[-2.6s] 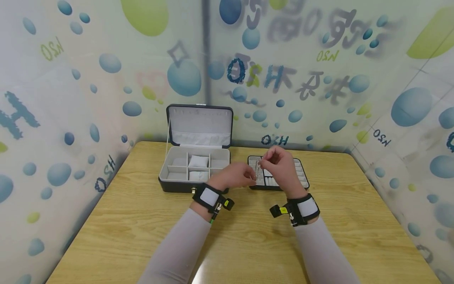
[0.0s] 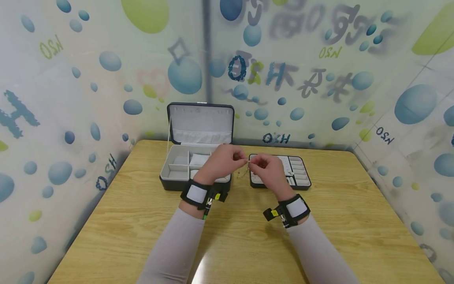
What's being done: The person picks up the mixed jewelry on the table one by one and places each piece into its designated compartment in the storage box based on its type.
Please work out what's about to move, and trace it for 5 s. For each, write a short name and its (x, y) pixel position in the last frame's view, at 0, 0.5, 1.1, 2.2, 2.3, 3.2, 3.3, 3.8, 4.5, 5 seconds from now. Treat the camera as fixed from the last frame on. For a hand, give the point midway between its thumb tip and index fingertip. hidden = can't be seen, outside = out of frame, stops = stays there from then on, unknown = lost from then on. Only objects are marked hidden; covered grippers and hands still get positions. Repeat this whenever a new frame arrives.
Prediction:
thin silver chain necklace: (243, 169) (244, 169) (242, 168) (232, 159) (230, 159) (217, 159) (217, 159) (214, 158) (213, 158) (210, 156)
left hand: (242, 162) (237, 163) (233, 159) (226, 149) (223, 148) (212, 148) (213, 148) (211, 147) (212, 149) (209, 146)
right hand: (246, 164) (249, 161) (250, 162) (229, 158) (228, 154) (225, 140) stops

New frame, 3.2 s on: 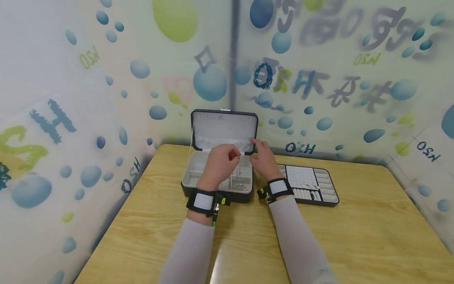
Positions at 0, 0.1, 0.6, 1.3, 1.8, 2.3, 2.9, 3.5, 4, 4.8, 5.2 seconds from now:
thin silver chain necklace: (240, 168) (240, 168) (237, 167) (236, 167) (233, 165) (232, 150) (231, 137) (231, 132) stops
left hand: (235, 156) (235, 157) (234, 156) (235, 157) (232, 154) (227, 135) (225, 123) (227, 119) (226, 118) stops

